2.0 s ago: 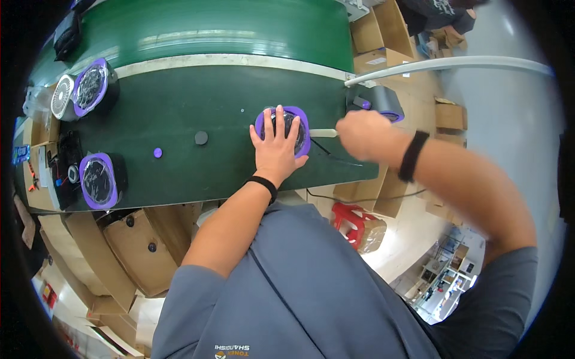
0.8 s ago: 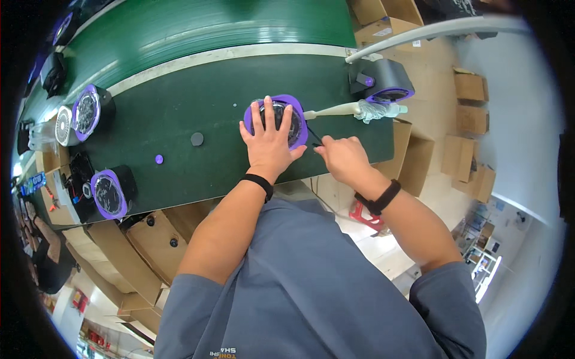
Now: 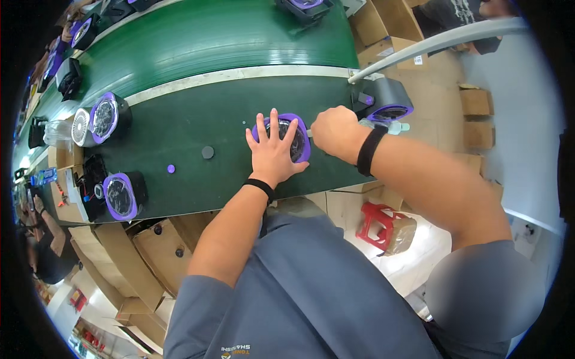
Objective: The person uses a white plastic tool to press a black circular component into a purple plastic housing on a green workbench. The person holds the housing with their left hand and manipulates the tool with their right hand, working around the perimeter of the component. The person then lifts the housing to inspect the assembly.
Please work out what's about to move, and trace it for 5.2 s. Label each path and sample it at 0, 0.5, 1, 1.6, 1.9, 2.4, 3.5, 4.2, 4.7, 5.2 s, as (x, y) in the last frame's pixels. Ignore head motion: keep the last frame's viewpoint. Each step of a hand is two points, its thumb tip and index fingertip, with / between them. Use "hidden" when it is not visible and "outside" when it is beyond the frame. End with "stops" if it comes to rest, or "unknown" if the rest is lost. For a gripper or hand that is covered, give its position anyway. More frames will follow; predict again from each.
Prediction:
black housing with purple rim: (281, 139) (282, 140) (283, 141) (285, 139) (282, 138) (284, 140) (292, 143) (291, 141) (293, 142) (296, 139)
white-handled tool: (320, 133) (321, 126) (319, 124) (328, 136) (323, 134) (323, 139) (332, 150) (331, 159) (337, 153) (334, 141)
right hand: (327, 141)/(331, 137) (334, 129)/(336, 127) (329, 128)/(335, 125) (333, 140)/(339, 139) (329, 137)/(336, 134) (336, 144)/(333, 141) (342, 163)/(343, 161) (334, 172)/(339, 174) (338, 158)/(344, 163) (339, 145)/(345, 144)

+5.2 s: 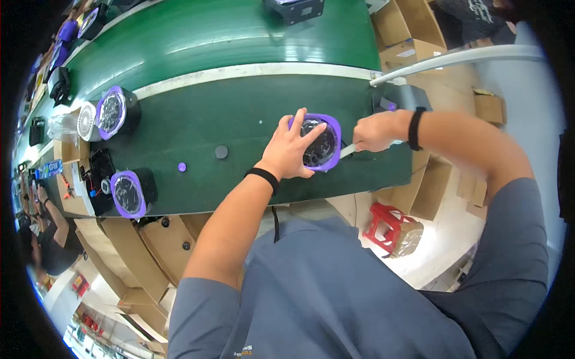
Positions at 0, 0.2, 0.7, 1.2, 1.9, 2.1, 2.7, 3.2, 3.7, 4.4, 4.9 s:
black housing with purple rim: (314, 142) (312, 143) (310, 148) (313, 151) (321, 152) (320, 153) (311, 155) (306, 153) (310, 155) (309, 154) (308, 151)
white-handled tool: (355, 147) (354, 163) (353, 159) (356, 160) (359, 162) (353, 175) (346, 173) (349, 167) (357, 163) (350, 184) (348, 168)
left hand: (307, 169)/(324, 124) (306, 169)/(321, 125) (301, 140)/(278, 125) (304, 187)/(292, 135) (309, 182)/(312, 140) (305, 179)/(310, 137) (315, 184)/(340, 136) (313, 184)/(330, 134) (316, 186)/(334, 136) (311, 185)/(334, 134) (309, 183)/(332, 133)
right hand: (358, 151)/(364, 149) (353, 168)/(359, 174) (353, 163)/(355, 166) (357, 164)/(360, 167) (361, 169)/(366, 169) (353, 180)/(358, 185) (351, 181)/(352, 182) (361, 176)/(361, 174) (361, 165)/(366, 164) (350, 188)/(352, 190) (357, 173)/(360, 167)

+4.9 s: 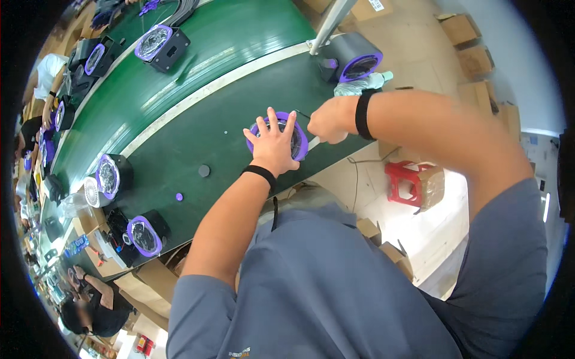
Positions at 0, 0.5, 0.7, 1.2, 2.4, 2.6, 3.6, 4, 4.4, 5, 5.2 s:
black housing with purple rim: (278, 138) (276, 139) (281, 138) (282, 139) (284, 122) (286, 124) (284, 125) (283, 131) (293, 141) stops
white-handled tool: (319, 139) (318, 132) (316, 123) (317, 130) (330, 123) (332, 124) (328, 132) (327, 140) (335, 156) (329, 147) (319, 165)
left hand: (292, 167)/(293, 113) (278, 177)/(305, 126) (272, 173)/(301, 125) (276, 170)/(300, 126) (290, 159)/(249, 108) (297, 160)/(251, 114) (295, 161)/(262, 110) (288, 165)/(264, 118) (292, 169)/(283, 135) (292, 167)/(271, 128) (290, 168)/(274, 132)
right hand: (329, 140)/(331, 133) (322, 137)/(330, 129) (322, 127)/(326, 116) (325, 133)/(328, 128) (330, 124)/(337, 123) (332, 126)/(341, 127) (328, 135)/(341, 137) (328, 142)/(337, 144) (333, 157)/(335, 160) (330, 151)/(337, 152) (317, 168)/(325, 172)

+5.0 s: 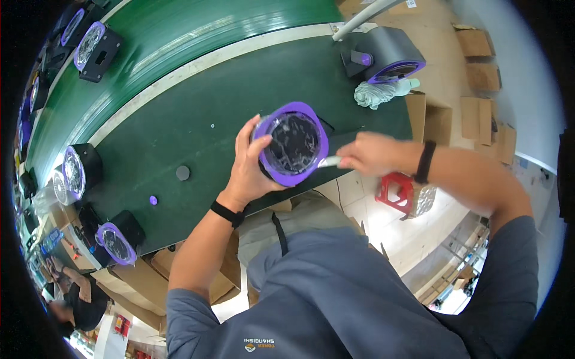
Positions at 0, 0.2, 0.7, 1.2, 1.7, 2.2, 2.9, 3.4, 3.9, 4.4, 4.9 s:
black housing with purple rim: (291, 144) (294, 147) (289, 145) (288, 138) (296, 141) (298, 140) (283, 140) (278, 148) (277, 147) (270, 144) hidden
white-handled tool: (339, 161) (325, 180) (319, 177) (316, 174) (319, 179) (322, 175) (320, 159) (317, 159) (332, 174) (322, 160) (326, 163)
left hand: (291, 180)/(272, 134) (288, 181)/(276, 139) (282, 184)/(271, 134) (289, 176)/(267, 123) (287, 180)/(280, 123) (290, 176)/(280, 124) (270, 191)/(263, 130) (270, 187)/(305, 132) (271, 184)/(304, 130) (267, 182)/(300, 126) unknown
right hand: (340, 166)/(347, 167) (322, 186)/(330, 189) (316, 181)/(325, 182) (311, 177)/(325, 190) (318, 184)/(323, 185) (320, 179)/(332, 184) (324, 167)/(339, 160) (323, 167)/(332, 162) (335, 182)/(344, 179) (331, 167)/(332, 159) (332, 172)/(333, 167)

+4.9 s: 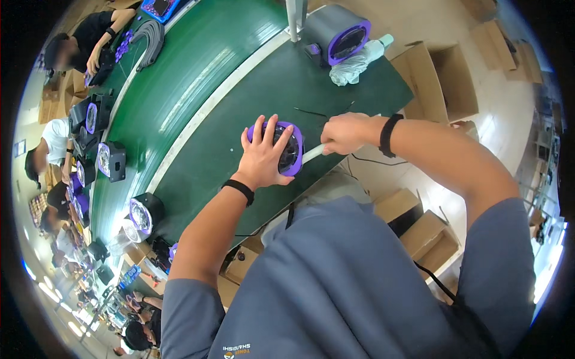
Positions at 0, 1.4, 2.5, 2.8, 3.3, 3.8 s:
black housing with purple rim: hidden (281, 129) (282, 133) (281, 132) (278, 146) (277, 152)
white-handled tool: (322, 149) hidden (314, 145) (317, 141) (310, 162) (312, 170)
right hand: (327, 154)/(331, 150) (306, 147)/(306, 143) (315, 150)/(330, 142) (314, 145)/(329, 141) (309, 163)/(325, 159) (309, 176)/(321, 180)

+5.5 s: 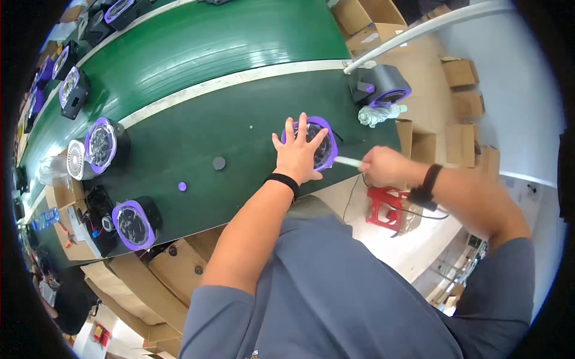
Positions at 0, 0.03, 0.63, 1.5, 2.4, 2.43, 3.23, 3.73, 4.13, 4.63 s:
white-handled tool: (358, 163) (356, 167) (353, 164) (355, 166) (347, 137) (349, 137) (360, 164) (349, 169) (351, 167) (351, 164)
left hand: (314, 176)/(327, 132) (315, 176)/(327, 132) (310, 176)/(320, 131) (309, 175)/(320, 131) (305, 177)/(313, 128) (305, 177)/(313, 128) (310, 178)/(311, 123) (310, 178)/(309, 128) stops
right hand: (364, 167)/(370, 167) (359, 172)/(364, 173) (356, 170)/(357, 171) (362, 170)/(361, 168) (352, 147)/(352, 145) (347, 147)/(347, 145) (365, 169)/(364, 170) (354, 175)/(356, 178) (356, 175)/(359, 178) (357, 179)/(356, 175)

